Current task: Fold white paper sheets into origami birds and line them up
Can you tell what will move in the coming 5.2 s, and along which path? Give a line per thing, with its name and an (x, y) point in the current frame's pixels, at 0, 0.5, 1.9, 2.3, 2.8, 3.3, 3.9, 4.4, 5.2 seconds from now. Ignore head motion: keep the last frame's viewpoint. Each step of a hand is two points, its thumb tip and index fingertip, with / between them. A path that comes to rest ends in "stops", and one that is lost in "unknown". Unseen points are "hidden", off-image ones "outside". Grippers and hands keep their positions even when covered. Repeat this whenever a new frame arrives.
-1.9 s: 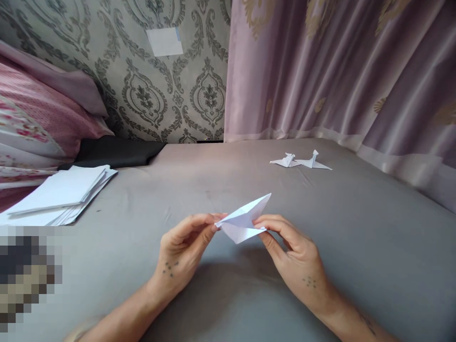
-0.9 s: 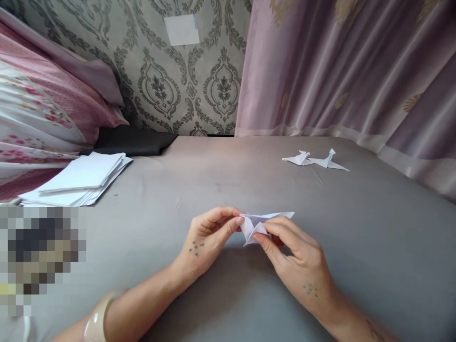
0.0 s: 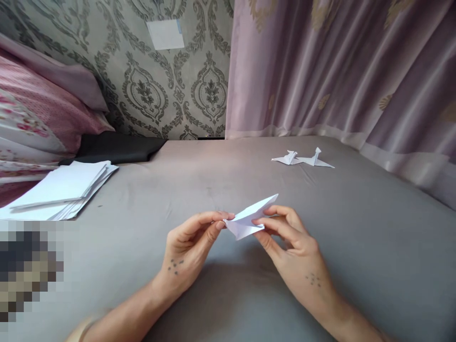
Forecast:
partly folded white origami paper: (247, 219) (246, 219) (238, 242) (236, 240) (241, 232) (241, 226) (241, 224) (244, 218) (248, 235)
left hand: (223, 225)/(230, 222) (223, 228)/(230, 223) (239, 229)/(240, 235) (236, 224)/(236, 233) (239, 235)/(241, 240) (239, 235)/(239, 235) (236, 237)/(234, 232) (239, 237)/(246, 228) (232, 242)/(249, 240)
right hand: (260, 230)/(254, 226) (262, 231)/(252, 225) (247, 231)/(243, 233) (247, 234)/(245, 240) (248, 249)/(252, 248) (249, 255)/(247, 240) (255, 244)/(251, 232) (254, 235)/(250, 225) (258, 239)/(249, 236)

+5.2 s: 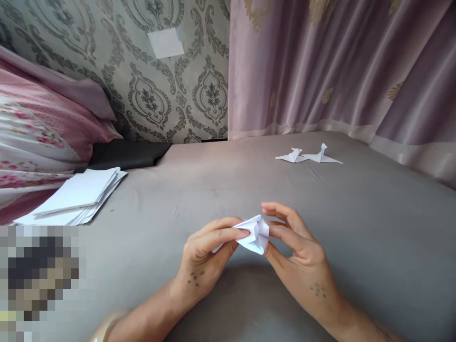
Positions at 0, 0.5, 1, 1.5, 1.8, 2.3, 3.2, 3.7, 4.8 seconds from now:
partly folded white origami paper: (254, 234) (250, 228) (249, 221) (250, 219) (244, 224) (243, 223) (244, 225) (250, 220) (252, 213)
left hand: (238, 242)/(254, 239) (235, 238)/(242, 235) (236, 225)/(239, 221) (235, 229)/(243, 230) (229, 228)/(234, 226) (234, 226)/(230, 228) (235, 224)/(235, 225) (247, 240)/(247, 239) (254, 239)/(250, 236)
right hand: (264, 238)/(254, 235) (253, 241)/(243, 233) (255, 232)/(250, 236) (252, 236)/(249, 235) (247, 239)/(243, 237) (257, 238)/(248, 235) (248, 238)/(246, 244) (251, 232)/(255, 245) (254, 225)/(252, 230)

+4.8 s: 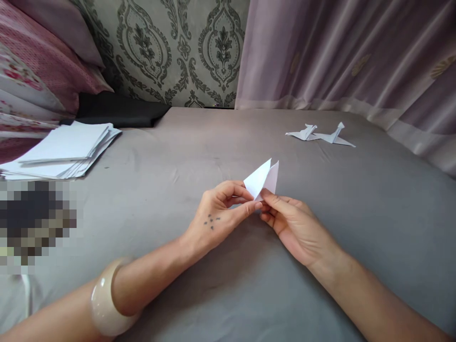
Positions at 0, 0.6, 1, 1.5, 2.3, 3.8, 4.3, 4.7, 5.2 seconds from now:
partly folded white origami paper: (262, 181) (261, 180) (262, 174) (259, 181) (255, 192) (253, 201) (250, 203) (250, 204) (253, 200)
left hand: (262, 205)/(257, 203) (258, 196)/(258, 204) (256, 194)/(257, 200) (256, 198)/(251, 205) (256, 200)/(252, 201) (240, 205)/(252, 199) (234, 203)/(247, 191) (232, 204)/(246, 194) (240, 204)/(248, 200)
right hand: (263, 192)/(258, 199) (264, 189)/(257, 203) (260, 193)/(255, 200) (255, 197)/(251, 204) (258, 204)/(254, 207) (267, 213)/(260, 206) (270, 213)/(248, 205) (265, 210)/(251, 205) (274, 206)/(259, 199)

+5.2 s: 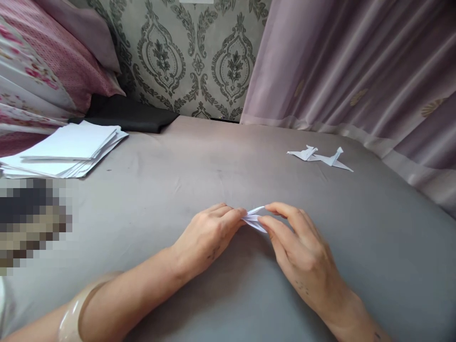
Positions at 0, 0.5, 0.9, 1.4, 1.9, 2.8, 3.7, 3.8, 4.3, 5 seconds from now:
partly folded white origami paper: (254, 219) (254, 209) (243, 201) (238, 192) (237, 193) (247, 212) (249, 221) (247, 216) (242, 203) (238, 202)
left hand: (241, 222)/(249, 219) (254, 220)/(254, 216) (242, 200)/(245, 202) (235, 195)/(238, 192) (238, 199)/(241, 198) (247, 210)/(253, 212) (252, 211)/(247, 238) (250, 207)/(245, 234) (236, 190)/(231, 220) (236, 198)/(235, 197)
right hand: (275, 228)/(261, 219) (259, 225)/(255, 210) (248, 202)/(244, 208) (249, 210)/(240, 204) (247, 213)/(236, 192) (242, 210)/(235, 198) (251, 193)/(242, 206) (252, 192)/(242, 209) (247, 200)/(240, 219) (257, 193)/(249, 212)

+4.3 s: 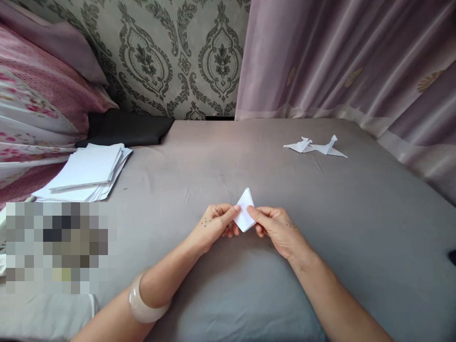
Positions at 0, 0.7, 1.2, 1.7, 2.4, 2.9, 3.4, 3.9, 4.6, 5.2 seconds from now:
partly folded white origami paper: (245, 210) (242, 210) (242, 219) (240, 220) (243, 218) (243, 218) (244, 218) (243, 215) stops
left hand: (239, 200)/(238, 224) (240, 207)/(239, 205) (243, 203)/(243, 209) (234, 196)/(240, 213) (228, 221)/(240, 212) (234, 211)/(236, 213) (233, 211)/(236, 214) (235, 208)/(235, 213) (234, 208)/(232, 212) (233, 223)/(241, 223)
right hand: (249, 207)/(245, 222) (256, 204)/(252, 218) (249, 208)/(246, 221) (248, 207)/(244, 218) (255, 217)/(244, 209) (252, 212)/(247, 213) (254, 214)/(248, 218) (253, 211)/(251, 215) (251, 210)/(252, 215) (257, 222)/(246, 215)

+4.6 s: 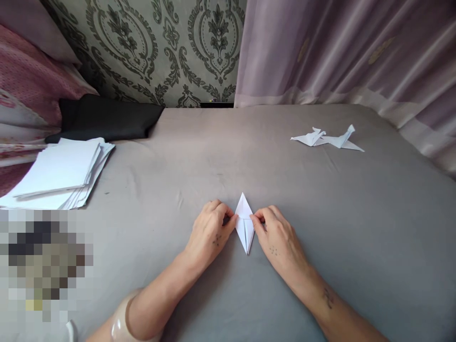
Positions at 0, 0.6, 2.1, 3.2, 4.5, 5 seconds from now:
partly folded white origami paper: (244, 222) (244, 222) (251, 235) (249, 227) (240, 229) (239, 229)
left hand: (234, 216)/(232, 221) (233, 234)/(243, 232) (252, 233)/(252, 221) (224, 213)/(236, 211) (240, 206)/(242, 206) (228, 234)/(233, 227)
right hand: (254, 218)/(255, 223) (261, 233)/(247, 223) (263, 234)/(266, 211) (269, 231)/(252, 223) (259, 238)/(241, 229) (252, 230)/(242, 226)

